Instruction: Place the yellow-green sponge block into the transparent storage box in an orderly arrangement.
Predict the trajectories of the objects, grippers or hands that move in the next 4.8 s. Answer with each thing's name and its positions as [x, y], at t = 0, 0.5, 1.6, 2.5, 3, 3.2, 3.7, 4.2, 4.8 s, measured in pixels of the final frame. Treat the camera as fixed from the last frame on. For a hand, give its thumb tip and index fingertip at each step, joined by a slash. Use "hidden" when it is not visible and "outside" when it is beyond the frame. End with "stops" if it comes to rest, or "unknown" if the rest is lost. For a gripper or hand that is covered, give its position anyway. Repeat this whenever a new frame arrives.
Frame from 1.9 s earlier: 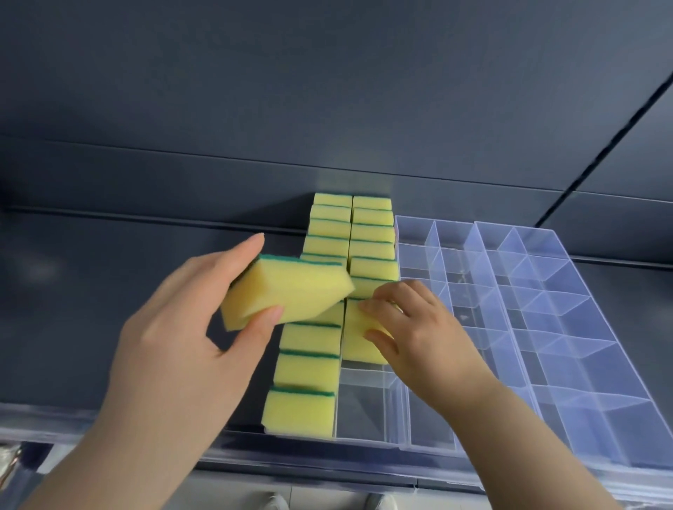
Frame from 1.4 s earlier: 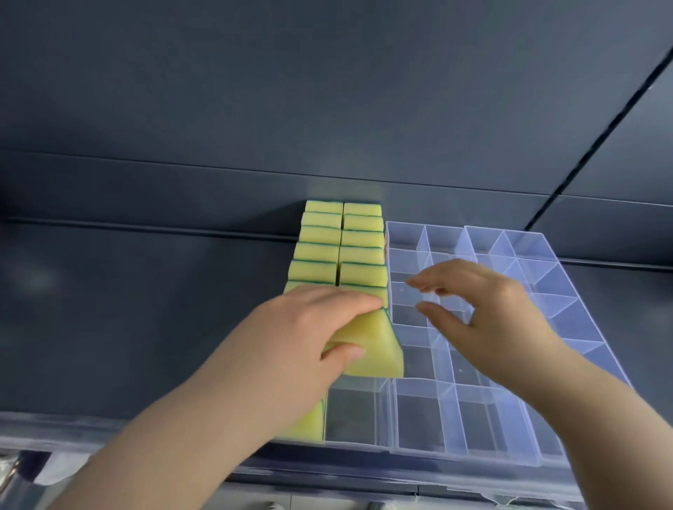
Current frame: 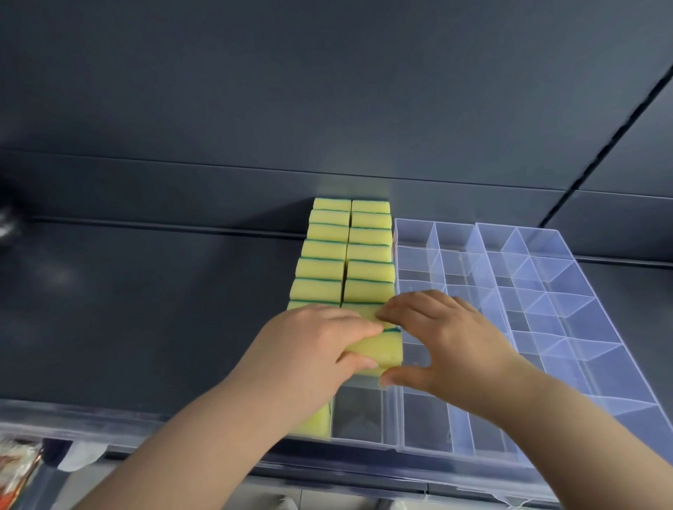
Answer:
yellow-green sponge: [374, 350] [371, 351] [369, 354] [362, 357] [362, 357] [362, 357] [362, 357] hidden hidden
left hand: [378, 368]/[385, 334] [375, 359]/[370, 343] [357, 357]/[369, 346] [342, 318]/[341, 303] [355, 429]/[352, 383] outside/[328, 466] outside unknown
right hand: [377, 375]/[377, 317] [379, 372]/[380, 315] [381, 396]/[381, 326] [396, 334]/[387, 296] [392, 433]/[389, 368] outside/[399, 463] outside unknown

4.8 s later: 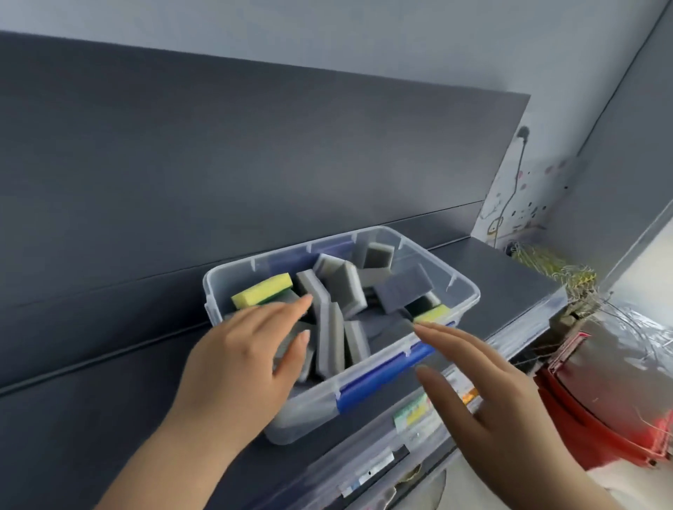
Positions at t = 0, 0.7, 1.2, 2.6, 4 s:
yellow-green sponge: [262, 290] [267, 284] [263, 288] [429, 217] [199, 487]
yellow-green sponge: [431, 314] hidden hidden [445, 283] hidden
left hand: [304, 333]/[309, 300] [270, 299]/[260, 280] [286, 313]/[270, 294] [435, 293]/[442, 268] outside
right hand: [417, 376]/[403, 329] [273, 264]/[283, 270] [268, 284]/[268, 275] [420, 230]/[424, 207] [211, 469]/[219, 436]

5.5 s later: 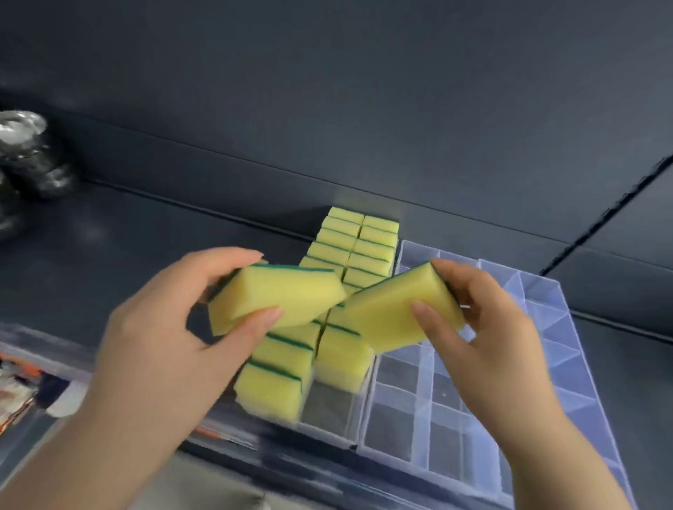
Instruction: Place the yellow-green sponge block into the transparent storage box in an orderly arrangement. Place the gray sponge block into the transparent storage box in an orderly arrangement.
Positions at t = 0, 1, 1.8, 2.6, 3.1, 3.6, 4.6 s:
yellow-green sponge: [402, 308] [328, 375] [338, 371] [338, 371] [338, 371] [338, 371] hidden
yellow-green sponge: [279, 297] [222, 300] [297, 413] [339, 406] [342, 413] [344, 413] hidden
left hand: [302, 324]/[273, 260] [220, 318]/[227, 253] [298, 432]/[332, 373] [327, 434]/[340, 398] [335, 413]/[338, 396] [329, 409]/[342, 394] outside
right hand: [407, 307]/[424, 269] [335, 369]/[330, 331] [401, 377]/[396, 351] [340, 451]/[343, 362] [336, 439]/[350, 374] [338, 420]/[357, 381] outside

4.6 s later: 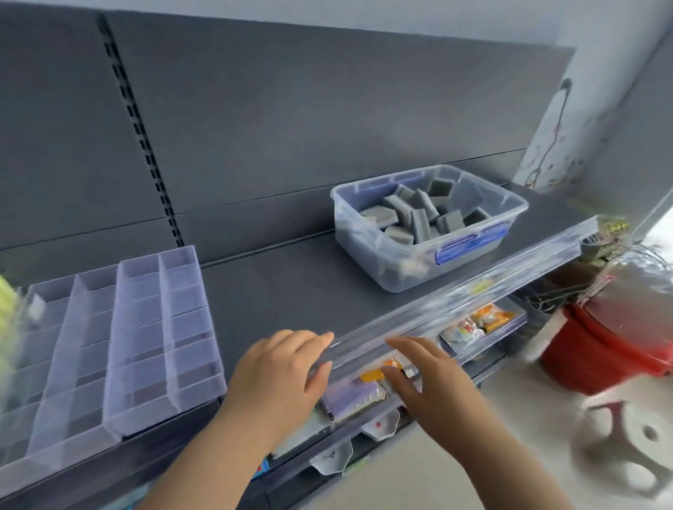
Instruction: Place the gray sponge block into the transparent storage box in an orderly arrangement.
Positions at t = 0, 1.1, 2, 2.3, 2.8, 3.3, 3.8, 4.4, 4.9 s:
gray sponge: [424, 204] [424, 204] [473, 175] [489, 179] [480, 183] [474, 175] [456, 183] [289, 275] [138, 235]
gray sponge: [400, 207] [400, 207] [407, 209] [386, 225] [421, 200] [430, 178] [386, 227] [182, 401] outside
left hand: [326, 364]/[329, 346] [400, 195]/[389, 189] [420, 184]/[415, 182] [392, 198]/[392, 197] [439, 192]/[433, 183] [464, 165]/[453, 150] [434, 210]/[415, 192] [227, 398]/[175, 376] outside
right hand: [380, 366]/[378, 334] [442, 183]/[434, 173] [467, 173]/[476, 159] [485, 182]/[490, 162] [476, 181]/[472, 161] [471, 183]/[477, 165] [453, 202]/[467, 170] [308, 286]/[309, 255] [156, 234]/[165, 209]

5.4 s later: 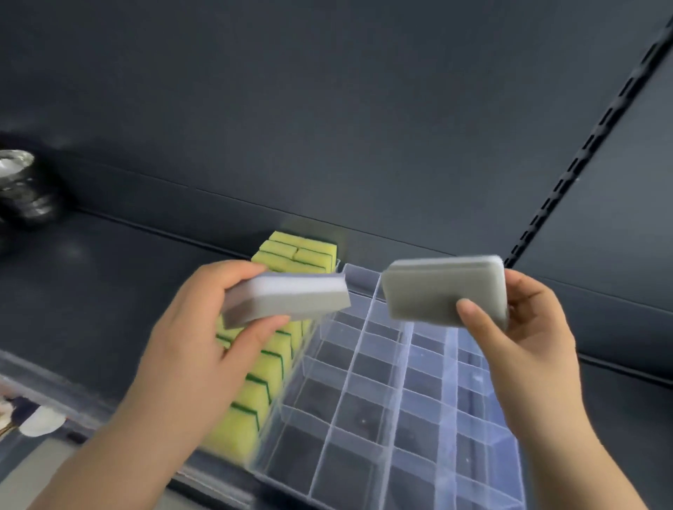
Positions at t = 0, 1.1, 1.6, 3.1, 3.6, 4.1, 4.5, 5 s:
gray sponge: [445, 292] [397, 274] [394, 277] [408, 264] [403, 269] [398, 274] [394, 274] [388, 282]
gray sponge: [286, 298] [261, 237] [273, 237] [353, 253] [361, 254] [355, 270] stops
left hand: [293, 316]/[274, 271] [250, 243]/[260, 205] [264, 244]/[270, 204] [367, 246]/[384, 226] [376, 246]/[388, 230] [365, 268]/[376, 255] [359, 277]/[373, 260] [359, 267]/[372, 251]
right hand: [462, 303]/[488, 271] [407, 269]/[408, 242] [403, 277]/[409, 254] [410, 265]/[419, 234] [409, 269]/[414, 241] [410, 276]/[414, 246] [402, 273]/[404, 244] [396, 283]/[398, 258]

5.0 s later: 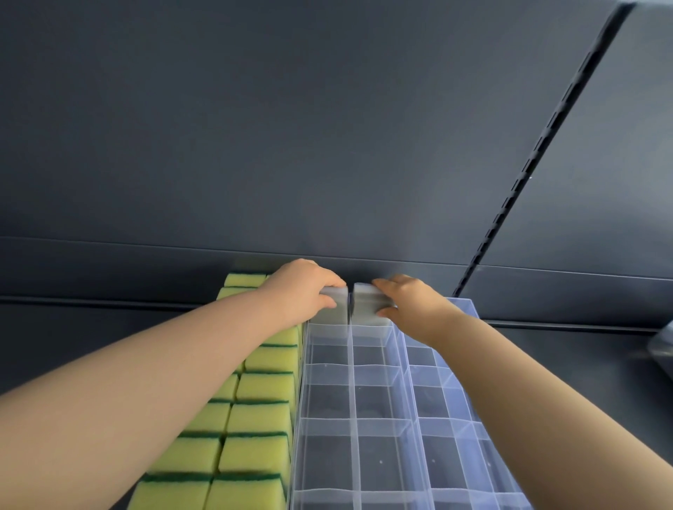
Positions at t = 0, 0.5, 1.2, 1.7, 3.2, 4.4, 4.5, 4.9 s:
left hand: [336, 296]/[344, 274] [337, 292]/[341, 269] [374, 419]/[361, 376] outside outside outside outside outside
right hand: [377, 303]/[370, 275] [378, 303]/[375, 264] [477, 412]/[447, 350] outside outside outside outside outside

